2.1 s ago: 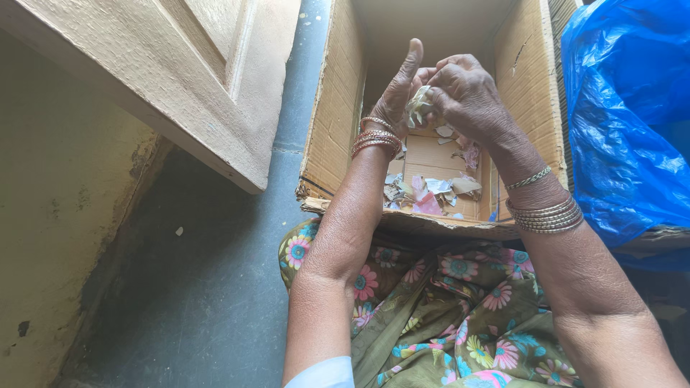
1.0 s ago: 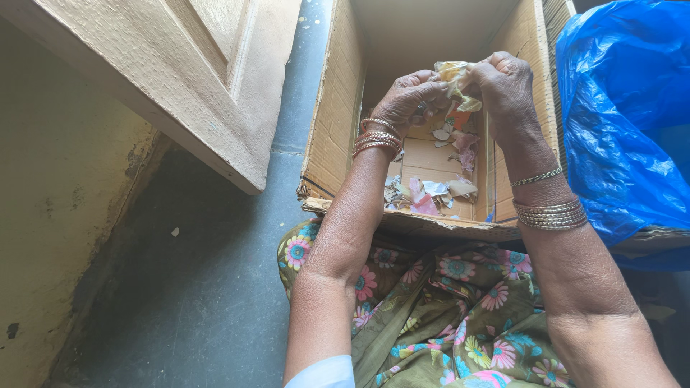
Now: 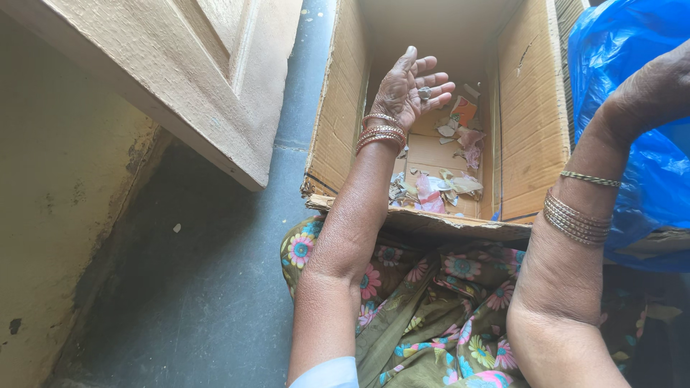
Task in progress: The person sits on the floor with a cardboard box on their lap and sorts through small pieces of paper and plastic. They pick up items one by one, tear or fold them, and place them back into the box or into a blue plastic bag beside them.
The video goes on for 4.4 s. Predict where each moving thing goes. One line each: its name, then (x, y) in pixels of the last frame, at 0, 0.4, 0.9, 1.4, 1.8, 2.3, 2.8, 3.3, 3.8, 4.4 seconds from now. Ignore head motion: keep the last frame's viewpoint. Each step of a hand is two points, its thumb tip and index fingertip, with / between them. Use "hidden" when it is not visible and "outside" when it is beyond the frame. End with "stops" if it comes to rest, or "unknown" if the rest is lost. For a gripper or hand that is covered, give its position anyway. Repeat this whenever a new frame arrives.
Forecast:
left hand: (410, 48)/(434, 60) (403, 43)/(437, 58) (395, 45)/(420, 59) (353, 51)/(373, 56) (337, 58)/(357, 57) (340, 62)/(362, 59) (341, 65)/(363, 63) (340, 66)/(364, 64) (343, 68)/(365, 68) (392, 48)/(397, 56)

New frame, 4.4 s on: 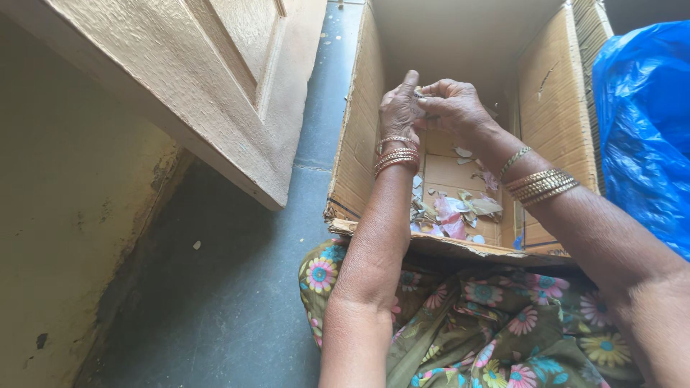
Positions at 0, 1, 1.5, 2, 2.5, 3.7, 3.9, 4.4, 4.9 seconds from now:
white printed label: hidden (445, 96) (450, 102) (450, 94) (462, 107) hidden hidden hidden hidden
crumpled pale pink plastic piece: hidden (458, 125) (458, 130) (464, 124) (464, 139) (473, 121) (476, 118) (472, 119) (472, 113)
left hand: (408, 75)/(413, 81) (441, 94)/(445, 87) (446, 94)/(449, 89) (446, 111)/(448, 83) (458, 107)/(461, 93) (468, 105)/(472, 98) (470, 106)/(474, 96) (465, 107)/(470, 90) (456, 103)/(464, 87)
right hand: (423, 97)/(419, 94) outside (494, 96)/(488, 92) outside/(689, 38) (679, 46)/(667, 51) outside outside (477, 100)/(479, 89) (477, 107)/(472, 91)

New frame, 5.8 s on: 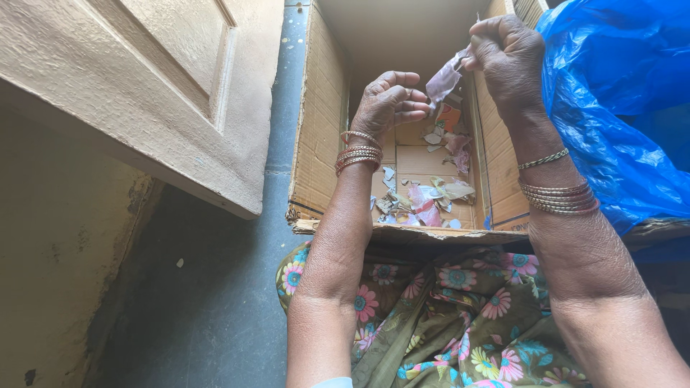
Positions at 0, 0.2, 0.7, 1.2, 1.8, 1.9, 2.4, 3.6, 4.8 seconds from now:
crumpled pale pink plastic piece: (446, 78) (458, 55) hidden hidden hidden hidden hidden hidden hidden
bunch of mixed paper and plastic scraps: (425, 203) (425, 203) (425, 203) (425, 203) (425, 203) (425, 203) (425, 203) hidden (370, 118)
left hand: (407, 91)/(417, 77) (405, 92)/(415, 78) (394, 89)/(404, 72) (373, 87)/(376, 72) (375, 96)/(379, 79) (379, 98)/(383, 79) (375, 95)/(378, 81) (374, 93)/(379, 81) (391, 92)/(369, 108)
right hand: (475, 35)/(473, 32) (505, 18)/(498, 11) unknown

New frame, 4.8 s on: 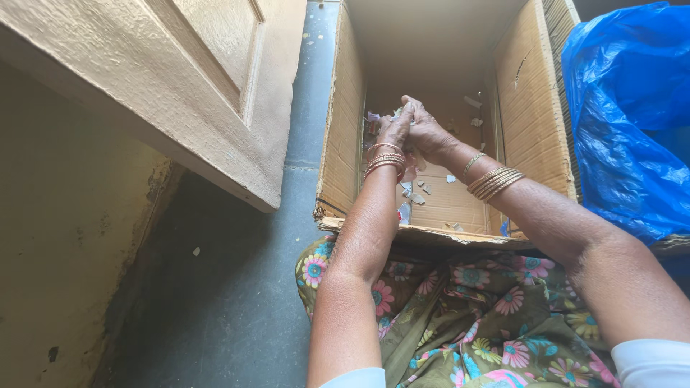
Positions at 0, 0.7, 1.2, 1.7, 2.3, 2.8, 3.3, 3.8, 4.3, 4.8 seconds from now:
bunch of mixed paper and plastic scraps: (392, 127) (395, 123) (395, 123) (409, 114) (414, 108) (417, 105) (426, 103) (432, 105) stops
long lilac and pink plastic strip: hidden hidden (376, 103) (395, 80) (406, 72) (408, 68) (430, 57) (454, 57) (466, 62) hidden
left hand: (413, 101)/(388, 114) (401, 118)/(394, 111) (404, 118)/(395, 112) (417, 117)/(409, 105) (427, 110)/(413, 97) (424, 114)/(415, 89) (432, 112)/(429, 86) (432, 116)/(436, 89) (436, 117)/(445, 91) (431, 123)/(439, 93)
right hand: (392, 128)/(401, 102) (407, 136)/(398, 117) (499, 57)/(493, 40) (464, 55)/(464, 32) (421, 104)/(420, 95) outside/(567, 1) outside (442, 74)/(442, 66) (516, 32)/(508, 30) unknown

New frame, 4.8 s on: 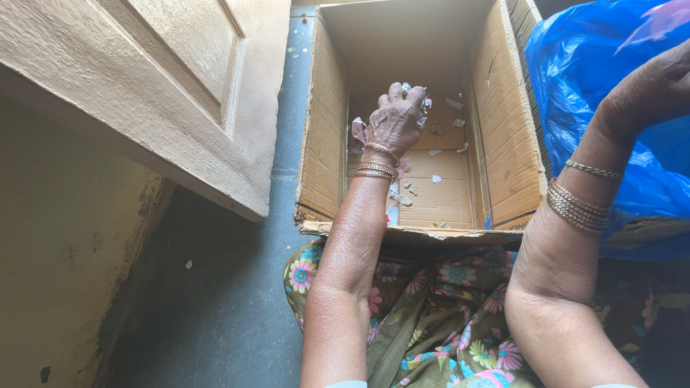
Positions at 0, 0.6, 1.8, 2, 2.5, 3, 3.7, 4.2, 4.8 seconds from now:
thin pink strip: hidden hidden hidden (424, 91) (442, 72) hidden hidden hidden hidden
translucent lilac plastic scrap: hidden hidden hidden hidden hidden hidden hidden (420, 88) (439, 78)
left hand: (415, 123)/(421, 94) (415, 125)/(418, 93) (413, 117)/(411, 82) (415, 117)/(411, 80) (415, 117)/(409, 83) (413, 116)/(406, 83) (415, 112)/(410, 82) (414, 110)/(409, 81) (415, 109)/(410, 88)

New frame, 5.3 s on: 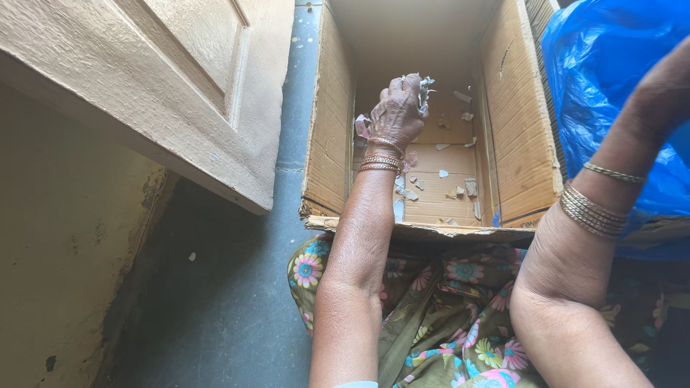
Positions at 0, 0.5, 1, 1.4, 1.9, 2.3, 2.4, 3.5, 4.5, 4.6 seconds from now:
greyish translucent scrap: hidden hidden hidden (436, 86) (551, 7) hidden hidden hidden hidden hidden

